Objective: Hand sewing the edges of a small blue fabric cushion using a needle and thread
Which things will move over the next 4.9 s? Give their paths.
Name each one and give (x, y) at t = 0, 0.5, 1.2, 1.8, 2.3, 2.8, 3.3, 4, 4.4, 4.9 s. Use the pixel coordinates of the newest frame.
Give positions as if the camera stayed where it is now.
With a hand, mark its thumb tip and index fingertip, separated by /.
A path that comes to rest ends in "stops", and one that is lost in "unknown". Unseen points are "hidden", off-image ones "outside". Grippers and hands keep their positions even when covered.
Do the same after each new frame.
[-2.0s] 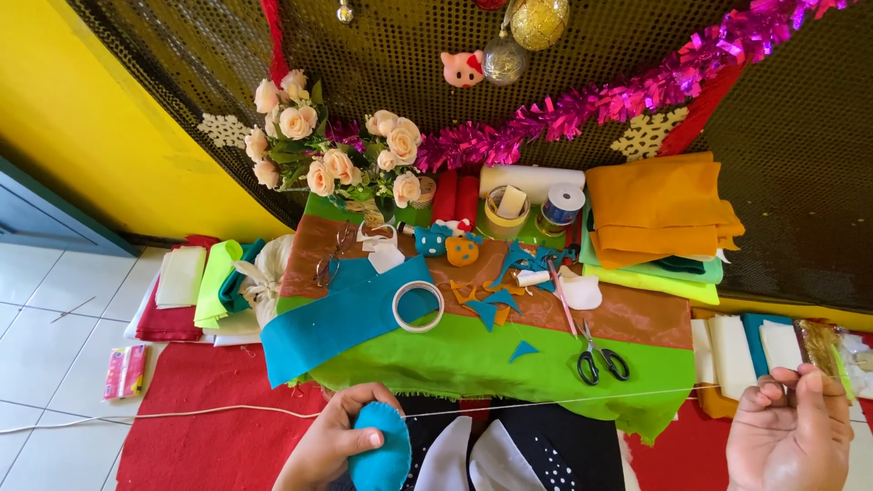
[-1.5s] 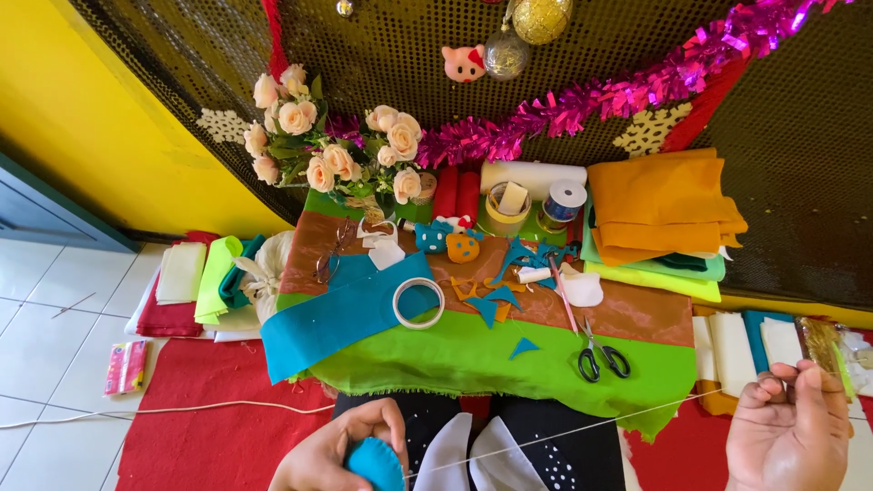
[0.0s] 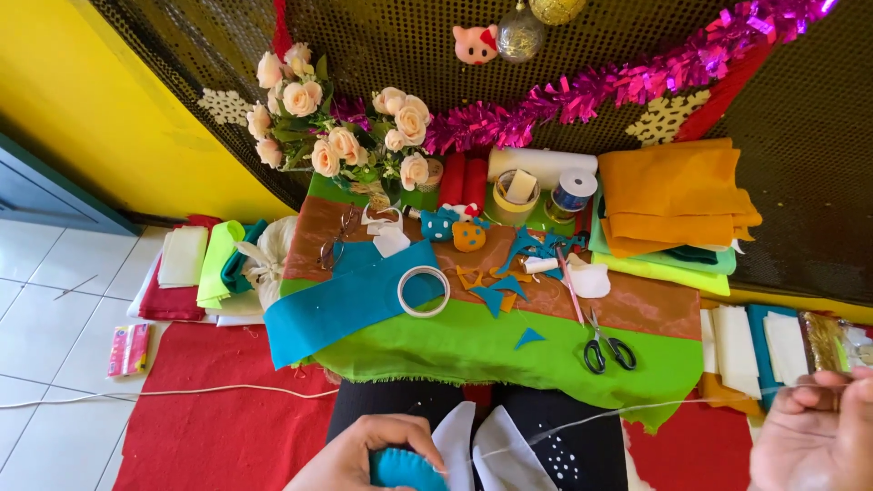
small blue felt cushion: (406, 473) (400, 488) (430, 442) (453, 438) (459, 429) (461, 427) (468, 424) (448, 412) (440, 410) (441, 410)
sewing needle with white thread: (824, 387) (712, 357) (605, 386) (466, 451) (464, 451) (462, 450) (460, 452) (455, 456) (454, 459) (449, 459)
left hand: outside/(434, 476) outside (436, 447)/(436, 401) (467, 461)/(450, 412) (469, 455)/(453, 418) (468, 454)/(453, 418) (472, 452)/(461, 433) (461, 471)/(449, 458) (456, 471)/(449, 454) (452, 465)/(443, 461)
right hand: (866, 390)/(859, 376) (733, 344)/(730, 340) (621, 381)/(611, 371) (473, 478)/(480, 471) (472, 477)/(476, 472) (471, 477)/(474, 471) (468, 477)/(473, 469) (460, 479)/(469, 469) (459, 479)/(467, 469) (454, 485)/(461, 468)

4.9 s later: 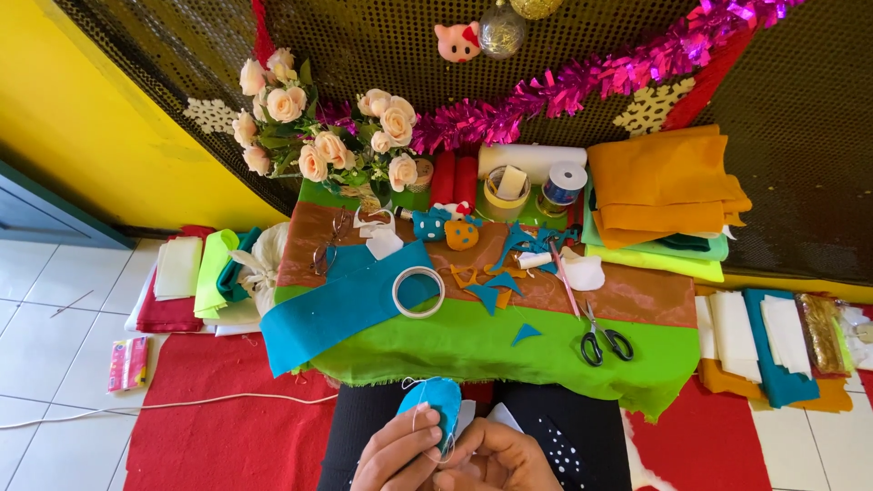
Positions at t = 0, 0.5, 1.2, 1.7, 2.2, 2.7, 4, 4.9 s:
small blue felt cushion: (434, 408) (434, 404) (439, 406) (455, 401) (464, 398) (466, 399) (462, 395) (457, 395)
sewing needle with white thread: (445, 457) (446, 454) (443, 450) (447, 433) (450, 428) (451, 432) (456, 439) (449, 439)
left hand: (447, 463)/(438, 459) (450, 466)/(442, 455) (448, 454)/(434, 449) (464, 438)/(450, 430) (451, 436)/(435, 441) (453, 443)/(437, 453) (462, 444)/(450, 466) (452, 441)/(441, 452)
right hand: (451, 482)/(457, 465) (454, 474)/(460, 460) (455, 473)/(459, 461) (459, 460)/(467, 450) (458, 454)/(463, 444) (459, 455)/(465, 445) (463, 458)/(467, 446) (459, 460)/(459, 448)

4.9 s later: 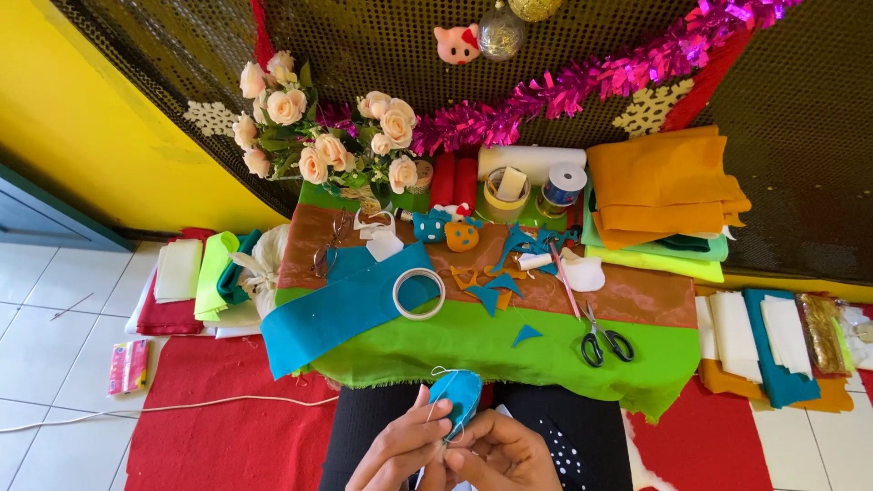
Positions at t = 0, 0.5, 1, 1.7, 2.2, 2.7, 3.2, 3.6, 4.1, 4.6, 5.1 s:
left hand: (452, 443)/(441, 455) (439, 431)/(431, 443) (446, 427)/(436, 435) (438, 427)/(427, 442) (437, 435)/(425, 452) (442, 438)/(431, 452) (445, 438)/(431, 452) (440, 438)/(429, 450) (442, 438)/(430, 453) stops
right hand: (459, 462)/(459, 450) (479, 435)/(478, 434) (485, 439)/(486, 431) (468, 446)/(473, 434) (457, 454)/(460, 433) (456, 456)/(459, 449) stops

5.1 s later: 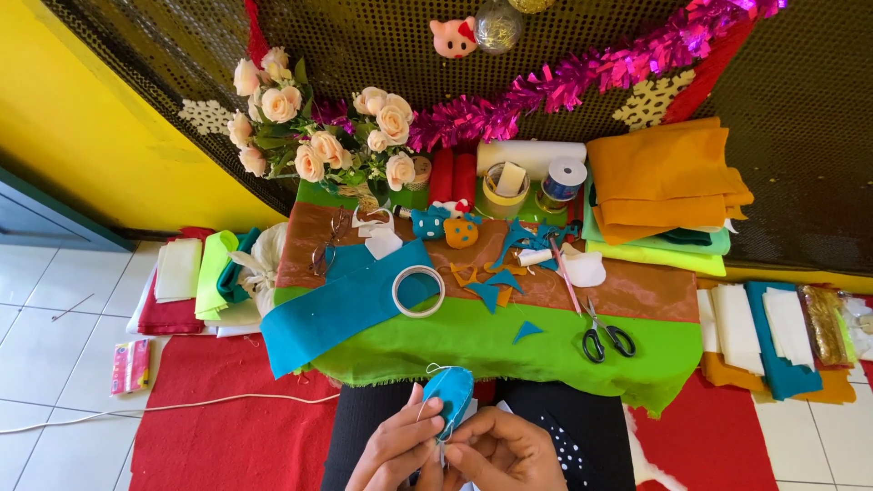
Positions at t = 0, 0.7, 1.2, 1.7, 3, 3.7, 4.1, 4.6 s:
small blue felt cushion: (449, 397) (450, 392) (447, 391) (453, 388) (452, 391) (448, 397) (445, 434) (445, 452)
sewing needle with white thread: (443, 443) (449, 438) (443, 436) (448, 434) (447, 436) (449, 429) (461, 409) (466, 424)
left hand: (443, 443)/(429, 458) (451, 442)/(440, 462) (444, 442)/(435, 457) (454, 445)/(443, 452) (451, 440)/(442, 450) (430, 425)/(422, 434) (408, 419)/(398, 420) (412, 434)/(398, 434)
right hand: (455, 455)/(458, 448) (461, 453)/(459, 442) (452, 456)/(452, 447) (455, 454)/(456, 443) (454, 454)/(455, 445) (458, 446)/(459, 433) (491, 405)/(463, 401) (493, 428)/(486, 435)

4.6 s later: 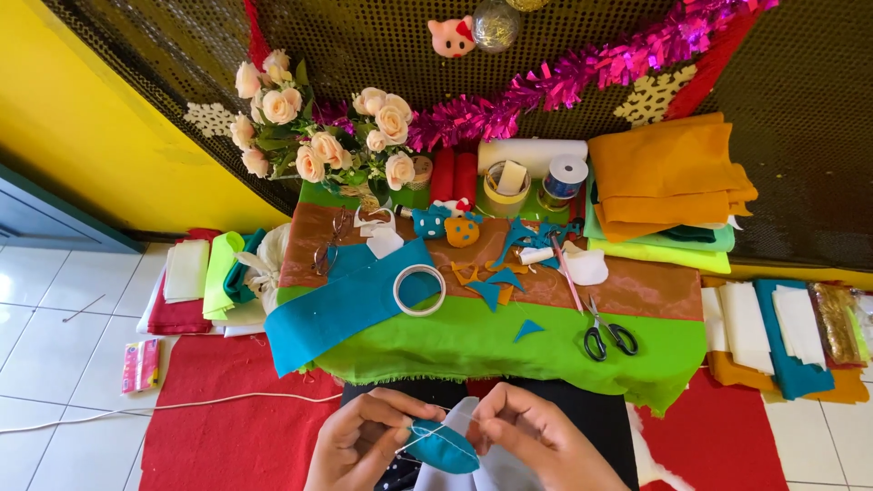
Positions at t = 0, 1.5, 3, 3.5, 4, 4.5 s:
small blue felt cushion: (442, 447) (443, 460) (444, 472) (448, 471) (447, 463) (457, 466)
sewing needle with white thread: (464, 420) (446, 432) (463, 440) (469, 436) (466, 434) (475, 437)
left hand: (410, 430)/(396, 430) (424, 435)/(419, 429) (428, 448)/(419, 442) (432, 446)/(423, 441) (431, 447)/(425, 441) (441, 450)/(431, 449)
right hand: (489, 424)/(483, 431) (459, 440)/(463, 439) (480, 423)/(488, 429) (488, 418)/(496, 421) (480, 422)/(485, 421) (491, 419)/(505, 417)

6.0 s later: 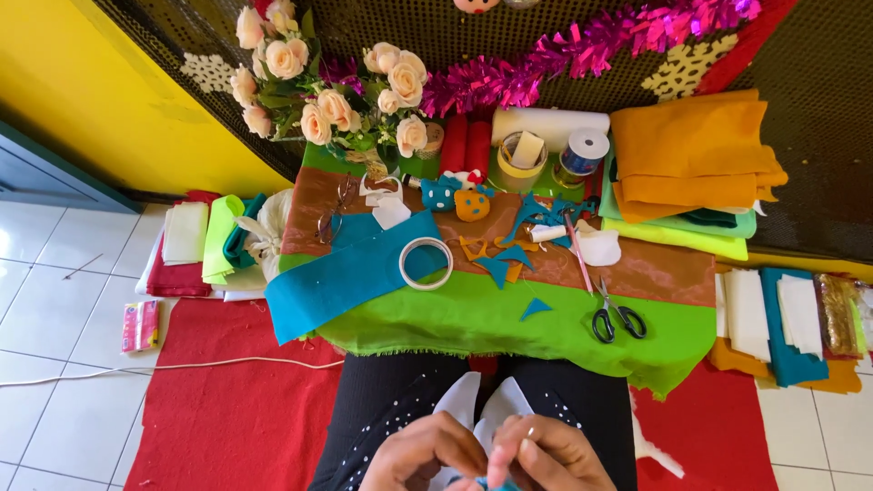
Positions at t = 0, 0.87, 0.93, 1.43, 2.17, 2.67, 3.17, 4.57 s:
small blue felt cushion: (491, 486) hidden hidden hidden hidden (447, 468) (435, 466) (444, 453)
sewing needle with white thread: (528, 435) (527, 470) (527, 473) (512, 480) (581, 431) (572, 451) (453, 470) (635, 449)
left hand: (481, 485)/(465, 486) (475, 489)/outside (474, 489)/outside (473, 479)/outside (458, 479)/outside (432, 428)/(436, 429) (428, 426)/(433, 434) (449, 433)/(446, 421)
right hand: (524, 448)/(503, 463) (537, 468)/(516, 479) (536, 475)/(512, 475) (521, 473)/(521, 469) (606, 419)/(593, 415) (637, 422)/(625, 427) (532, 489)/outside (697, 446)/(697, 435)

